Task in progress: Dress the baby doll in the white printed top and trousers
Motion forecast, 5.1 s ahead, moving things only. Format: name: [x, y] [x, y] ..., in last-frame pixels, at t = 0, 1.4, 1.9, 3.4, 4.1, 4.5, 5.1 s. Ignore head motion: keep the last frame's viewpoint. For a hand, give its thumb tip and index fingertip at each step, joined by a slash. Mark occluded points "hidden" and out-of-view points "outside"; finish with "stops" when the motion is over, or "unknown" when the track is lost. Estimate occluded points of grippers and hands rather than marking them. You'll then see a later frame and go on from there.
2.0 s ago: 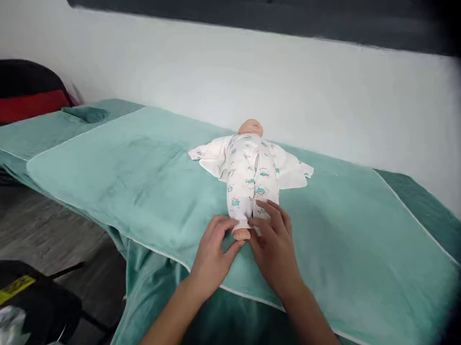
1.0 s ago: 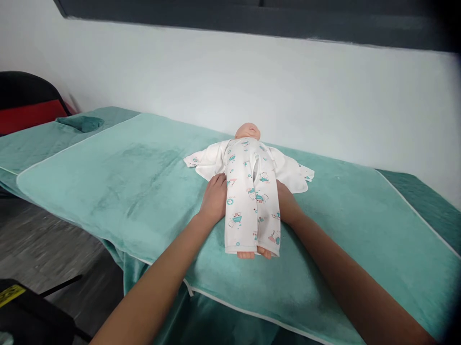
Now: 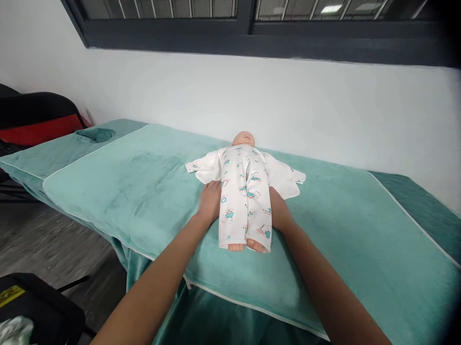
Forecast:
left hand: [226, 192]/[226, 193] [217, 195]/[218, 199] [207, 194]/[212, 194] [206, 174]/[205, 177] [231, 181]/[234, 178] [223, 179]/[222, 189] [238, 144]/[243, 142]
right hand: [252, 201]/[251, 187] [276, 191]/[272, 192] [284, 177]/[285, 180] [243, 153]/[242, 147] [248, 152]/[247, 146] [250, 152]/[247, 147] [250, 150]/[251, 150]

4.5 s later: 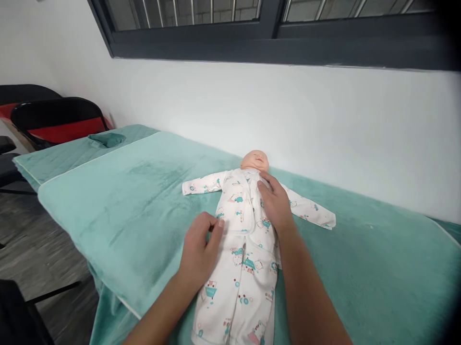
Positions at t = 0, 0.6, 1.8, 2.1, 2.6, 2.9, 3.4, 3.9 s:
left hand: [220, 220]/[218, 234] [248, 169]/[255, 166] [256, 165]/[257, 168] [255, 165]/[256, 167] [259, 166]/[257, 165] [257, 171]/[258, 165] [250, 173]/[253, 173] [252, 180]/[251, 185]
right hand: [262, 182]/[260, 174] [263, 179]/[264, 177] [259, 166]/[258, 167] [258, 167]/[257, 168] [255, 175]/[256, 171] [252, 175]/[256, 168] [249, 185]/[256, 184] [255, 191]/[257, 194]

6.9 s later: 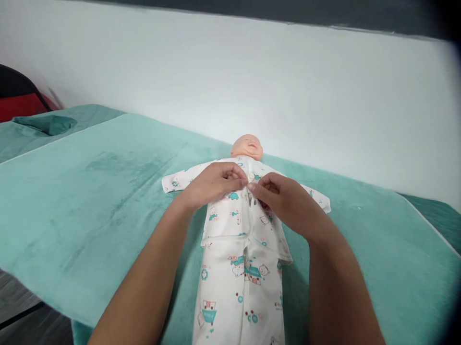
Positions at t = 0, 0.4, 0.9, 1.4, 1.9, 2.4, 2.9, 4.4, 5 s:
left hand: [246, 182]/[246, 185] [247, 202]/[247, 200] [251, 203]/[245, 208] [256, 201]/[246, 211] [253, 198]/[244, 211] [251, 201]/[245, 210] [248, 214]/[242, 221] [244, 205]/[252, 197] [242, 204]/[251, 197]
right hand: [250, 186]/[262, 198] [258, 207]/[263, 215] [260, 195]/[263, 200] [256, 196]/[260, 204] [252, 208]/[255, 203] [249, 209]/[257, 204] [255, 204]/[258, 201] [254, 195]/[253, 197] [254, 197]/[256, 197]

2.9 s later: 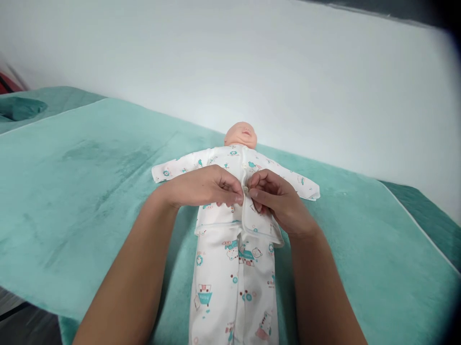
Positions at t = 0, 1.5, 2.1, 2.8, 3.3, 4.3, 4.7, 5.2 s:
white printed baby top: [240, 186] [241, 185] [241, 186] [241, 186] [242, 197] [240, 198] [239, 186] [239, 187]
left hand: [243, 200]/[237, 208] [238, 192]/[246, 184] [236, 191]/[245, 184] [243, 197]/[245, 193] [227, 234]/[231, 222] [188, 216]/[190, 207] [164, 178]/[154, 158] [146, 177]/[150, 159]
right hand: [249, 190]/[253, 188] [248, 182]/[247, 184] [248, 184]/[251, 184] [250, 181]/[251, 183] [266, 181]/[263, 196] [273, 249]/[270, 242] [308, 196]/[317, 190] [317, 193]/[318, 187]

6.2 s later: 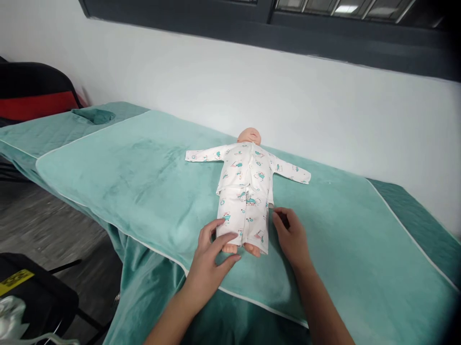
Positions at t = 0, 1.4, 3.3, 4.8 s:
left hand: [234, 254]/[236, 237] [214, 245]/[217, 237] unknown
right hand: [275, 214]/[273, 212] [249, 251]/[256, 242] [269, 172]/[264, 173] [307, 185]/[317, 179]

